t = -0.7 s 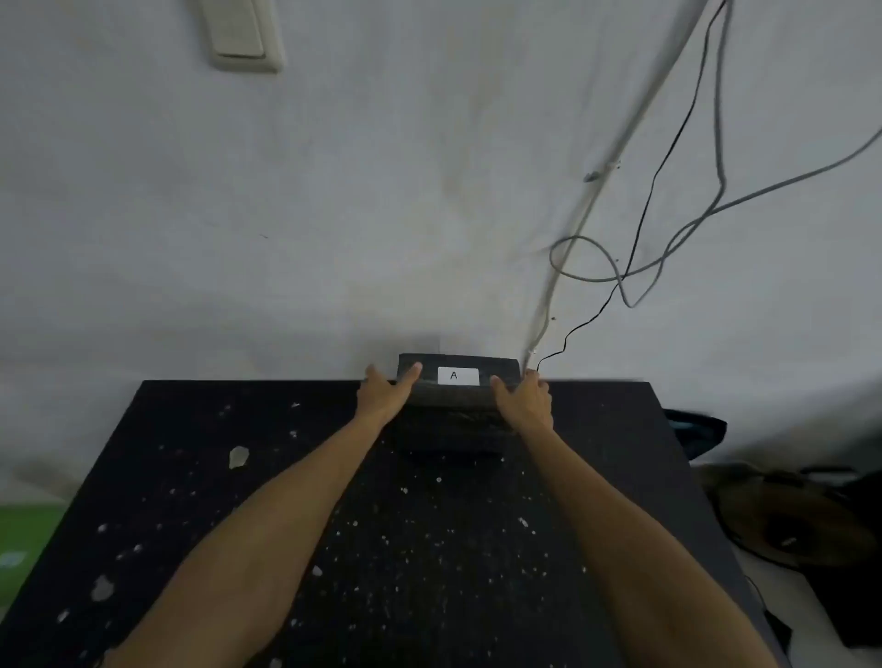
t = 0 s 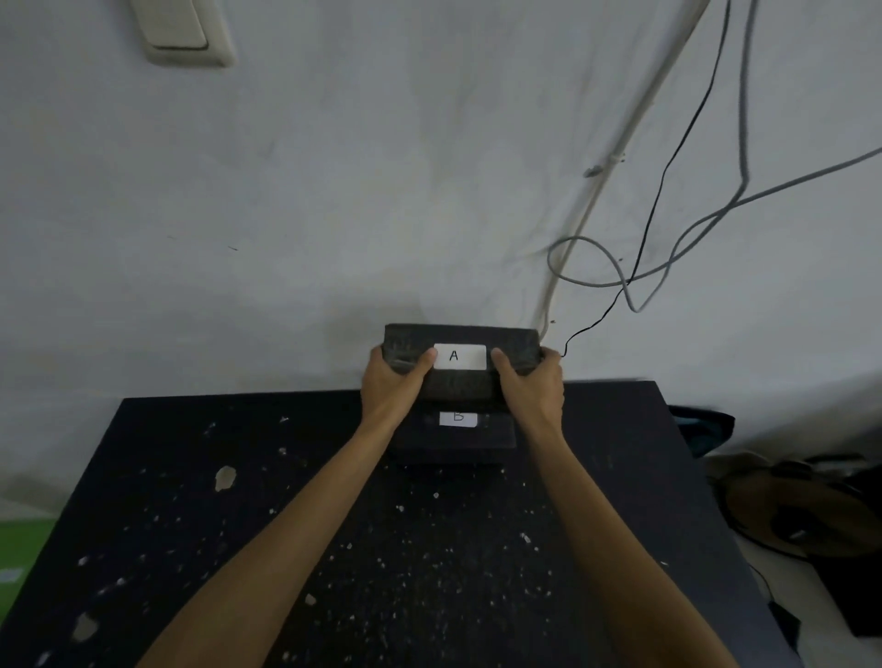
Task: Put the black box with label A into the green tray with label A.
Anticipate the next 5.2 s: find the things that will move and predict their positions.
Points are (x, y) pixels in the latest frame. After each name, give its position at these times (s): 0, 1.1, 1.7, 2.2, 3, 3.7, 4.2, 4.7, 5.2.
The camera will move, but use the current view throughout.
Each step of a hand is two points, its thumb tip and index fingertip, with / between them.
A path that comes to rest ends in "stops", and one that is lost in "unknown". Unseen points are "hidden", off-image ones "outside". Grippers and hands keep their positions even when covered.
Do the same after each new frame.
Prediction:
black box with label A: (460, 365) (569, 232) outside outside outside (111, 532) (149, 528) (128, 529) (132, 530)
left hand: (437, 351)/(406, 347) (512, 224)/(364, 151) outside outside outside (49, 528)/(56, 529) (96, 530)/(103, 526) (81, 530)/(85, 527) outside
right hand: (494, 348)/(533, 350) (773, 240)/outside (12, 571)/(93, 455) outside outside (109, 519)/(129, 514) (148, 518)/(166, 517) (129, 526)/(143, 524) outside

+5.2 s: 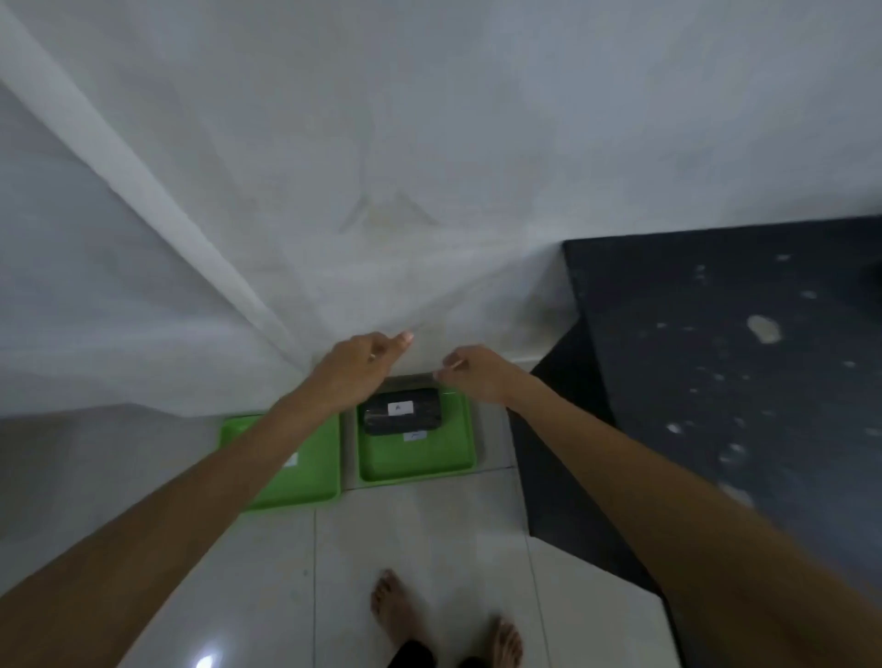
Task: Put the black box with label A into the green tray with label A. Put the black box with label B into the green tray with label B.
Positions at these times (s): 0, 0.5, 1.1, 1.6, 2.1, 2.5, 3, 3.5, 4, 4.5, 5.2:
black box with label B: outside outside outside outside outside outside outside hidden hidden outside (649, 660)
left hand: (411, 334)/(400, 350) outside outside outside outside outside outside unknown
right hand: (432, 372)/(444, 372) outside outside outside outside outside outside unknown

